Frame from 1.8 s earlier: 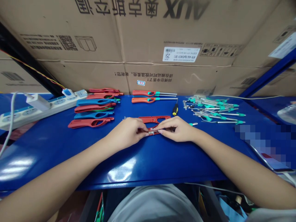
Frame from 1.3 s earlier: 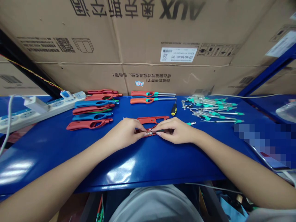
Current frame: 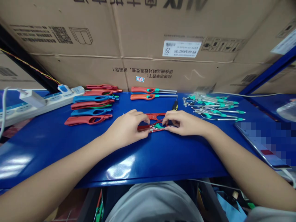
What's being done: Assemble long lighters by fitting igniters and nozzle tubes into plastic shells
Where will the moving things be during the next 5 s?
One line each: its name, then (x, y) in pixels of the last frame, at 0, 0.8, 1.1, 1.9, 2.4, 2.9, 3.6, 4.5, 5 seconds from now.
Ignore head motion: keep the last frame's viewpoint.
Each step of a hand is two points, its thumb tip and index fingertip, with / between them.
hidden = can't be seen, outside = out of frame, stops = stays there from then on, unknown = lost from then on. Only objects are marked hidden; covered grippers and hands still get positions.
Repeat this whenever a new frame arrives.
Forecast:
red lighter body with igniter and nozzle tube: (155, 128) (158, 127) (157, 127) (157, 128) (156, 128) (156, 128) (155, 128) (155, 125) (156, 121)
red lighter shell cover half: (153, 116) (155, 116) (155, 117) (156, 123) (155, 126) (155, 127) (155, 127) (155, 124) (156, 119)
left hand: (148, 130)/(148, 126) (150, 131)/(154, 126) (151, 133)/(157, 122) (151, 129)/(154, 120) (149, 132)/(151, 126) (148, 132)/(150, 127) (149, 133)/(150, 127) (152, 129)/(150, 125) (152, 124)/(150, 122)
right hand: (168, 128)/(164, 127) (171, 118)/(162, 119) (168, 120)/(165, 120) (164, 129)/(160, 120) (163, 131)/(160, 124) (163, 133)/(160, 125) (163, 132)/(161, 124) (162, 128)/(161, 125) (166, 124)/(167, 123)

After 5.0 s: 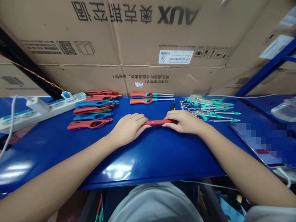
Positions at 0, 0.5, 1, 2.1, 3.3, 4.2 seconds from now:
red lighter body with igniter and nozzle tube: (154, 123) (153, 124) (152, 124) (148, 121) (147, 123) (148, 128)
red lighter shell cover half: (154, 122) (153, 123) (152, 122) (148, 120) (147, 123) (148, 126)
left hand: (150, 126)/(148, 124) (151, 130)/(150, 123) (152, 129)/(152, 123) (148, 124)/(149, 121) (151, 124)/(144, 132) (150, 129)/(143, 135)
right hand: (163, 126)/(165, 126) (164, 124)/(161, 123) (160, 124)/(155, 122) (167, 122)/(163, 113) (160, 124)/(156, 120) (162, 127)/(160, 128)

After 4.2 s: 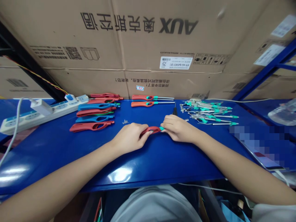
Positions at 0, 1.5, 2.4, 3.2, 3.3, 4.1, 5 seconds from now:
red lighter body with igniter and nozzle tube: (149, 130) (146, 132) (148, 139) (152, 141) (151, 141) (147, 137) (144, 129)
red lighter shell cover half: (149, 129) (146, 132) (148, 139) (152, 140) (151, 140) (147, 137) (144, 128)
left hand: (151, 131)/(144, 138) (153, 136)/(146, 138) (155, 142)/(150, 145) (151, 145)/(151, 144) (152, 144)/(150, 145) (152, 140)/(147, 144) (150, 131)/(151, 132)
right hand: (163, 129)/(161, 131) (157, 132)/(157, 129) (159, 136)/(161, 138) (160, 136)/(160, 139) (160, 136)/(158, 138) (154, 137)/(155, 135) (166, 126)/(165, 122)

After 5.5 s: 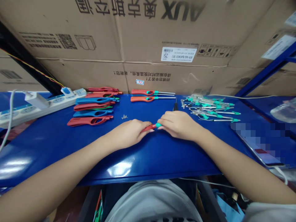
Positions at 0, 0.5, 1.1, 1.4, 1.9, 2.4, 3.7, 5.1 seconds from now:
red lighter body with igniter and nozzle tube: (147, 128) (146, 132) (150, 130) (152, 131) (150, 126) (150, 126) (156, 130) (168, 131)
red lighter shell cover half: (147, 128) (146, 131) (150, 129) (150, 128) (150, 125) (150, 126) (156, 130) (168, 130)
black and yellow screwdriver: (175, 107) (175, 107) (175, 107) (175, 107) (176, 109) (176, 111) (132, 108) (178, 103)
left hand: (152, 131)/(149, 133) (153, 133)/(148, 139) (152, 132)/(148, 133) (150, 132)/(148, 132) (147, 133)/(146, 120) (140, 131)/(141, 127) (149, 136)/(149, 134) (158, 130)/(157, 130)
right hand: (160, 127)/(160, 124) (156, 131)/(155, 129) (155, 131)/(155, 130) (155, 131)/(156, 131) (170, 124)/(168, 119) (180, 114)/(174, 111) (137, 105)/(138, 105) (183, 86)/(178, 95)

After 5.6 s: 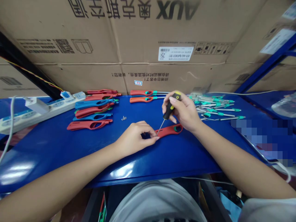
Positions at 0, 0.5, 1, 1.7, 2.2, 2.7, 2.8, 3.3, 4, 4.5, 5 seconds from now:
black and yellow screwdriver: (170, 109) (169, 103) (168, 105) (168, 108) (166, 111) (165, 113) (164, 112) (162, 111) (163, 108) (168, 113) (162, 109)
left hand: (158, 138)/(157, 140) (160, 139)/(160, 131) (158, 136)/(159, 136) (158, 142)/(161, 127) (159, 140)/(162, 130) (159, 140)/(161, 134) (159, 140)/(161, 135) (160, 140)/(163, 133) stops
right hand: (169, 97)/(167, 101) (166, 105)/(169, 82) (165, 108)/(165, 87) (164, 113)/(163, 91) (162, 116)/(160, 95) (156, 125)/(156, 101) (158, 123)/(156, 99) (167, 109)/(155, 95) (165, 104)/(155, 94) (163, 111)/(159, 103) (167, 101)/(153, 95)

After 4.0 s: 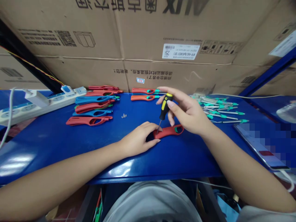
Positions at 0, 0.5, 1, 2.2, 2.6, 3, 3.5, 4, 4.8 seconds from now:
black and yellow screwdriver: (165, 107) (170, 113) (164, 108) (169, 114) (172, 115) (168, 115) (163, 111) (168, 112) (162, 116)
right hand: (167, 103)/(158, 92) (164, 110)/(161, 101) (170, 100)/(155, 93) (161, 118)/(158, 102) (164, 118)/(163, 107) (168, 112)/(160, 106) (170, 106)/(154, 99) (161, 113)/(161, 105) (163, 116)/(154, 110)

